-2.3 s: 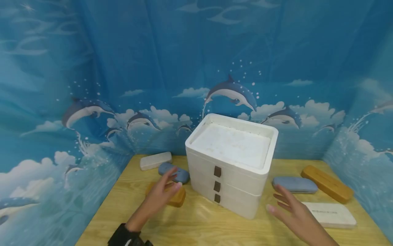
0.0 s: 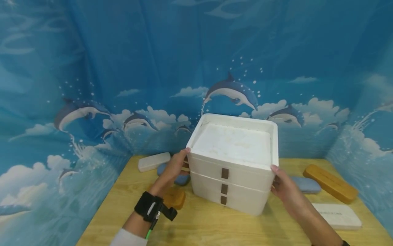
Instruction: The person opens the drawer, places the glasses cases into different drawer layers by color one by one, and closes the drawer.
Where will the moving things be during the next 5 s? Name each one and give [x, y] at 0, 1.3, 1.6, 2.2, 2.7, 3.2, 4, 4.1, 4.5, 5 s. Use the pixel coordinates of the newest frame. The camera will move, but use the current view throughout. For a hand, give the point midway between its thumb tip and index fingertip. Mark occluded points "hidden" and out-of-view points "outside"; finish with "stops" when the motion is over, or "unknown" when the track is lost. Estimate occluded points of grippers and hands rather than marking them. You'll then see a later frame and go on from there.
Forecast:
white drawer with brown pull tab: [226, 174] [235, 171] [236, 170] stops
left hand: [190, 151] [195, 155] [196, 155] [197, 155] [198, 154] [199, 152] [202, 146] stops
right hand: [270, 166] [273, 157] [274, 154] [274, 151] [274, 151] [279, 158] [246, 177] [244, 176] [237, 174] [234, 174]

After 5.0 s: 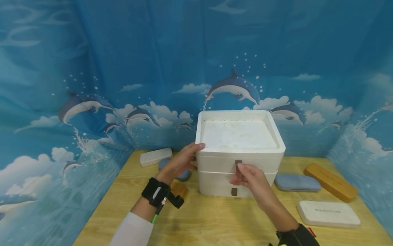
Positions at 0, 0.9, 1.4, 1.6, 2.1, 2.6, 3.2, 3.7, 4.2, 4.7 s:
white drawer with brown pull tab: [238, 165] [239, 168] [239, 171] [240, 172] [240, 176] [241, 180] [243, 184] [243, 187] [243, 190] [243, 190]
right hand: [235, 170] [238, 174] [238, 181] [239, 184] [240, 192] [242, 199] [245, 208] [245, 215] [246, 222] [245, 222]

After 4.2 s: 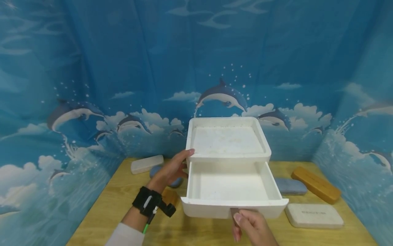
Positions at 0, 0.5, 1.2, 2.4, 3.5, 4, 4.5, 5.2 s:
white glasses case: [314, 216] [314, 216] [314, 216] [314, 216] [312, 213] [313, 210] [313, 204] [312, 179]
right hand: [235, 224] [234, 225] [265, 230] [297, 215] [293, 210] [296, 206] [300, 199] [300, 172]

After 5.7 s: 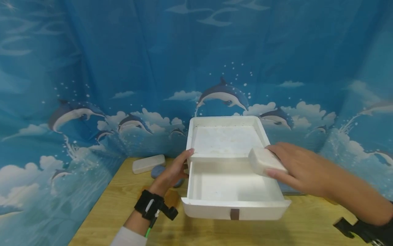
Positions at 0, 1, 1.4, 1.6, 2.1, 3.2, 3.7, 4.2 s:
white glasses case: [278, 165] [229, 164] [223, 169] [222, 176] [222, 179] [223, 177] stops
right hand: [264, 161] [211, 162] [208, 172] [209, 180] [211, 184] [215, 182] unknown

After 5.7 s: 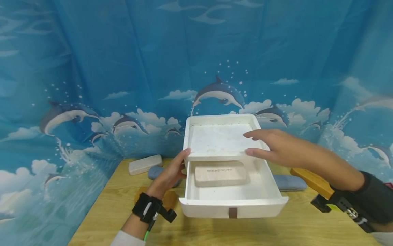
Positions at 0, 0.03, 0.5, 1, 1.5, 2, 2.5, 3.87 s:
left hand: [190, 150] [190, 150] [189, 151] [190, 150] [190, 150] [190, 150] [187, 150] [151, 164]
right hand: [242, 145] [243, 144] [259, 138] [258, 141] [255, 146] stops

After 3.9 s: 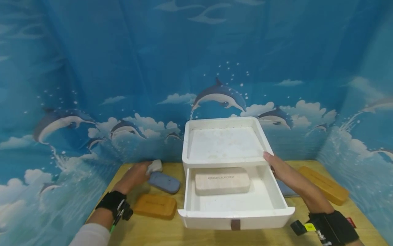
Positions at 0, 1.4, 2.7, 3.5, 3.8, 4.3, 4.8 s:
white glasses case: [146, 171] [147, 169] [141, 173] [138, 175] [139, 176] [142, 171] [149, 169]
left hand: [150, 170] [144, 174] [137, 178] [134, 171] [137, 170] [143, 172] [148, 169]

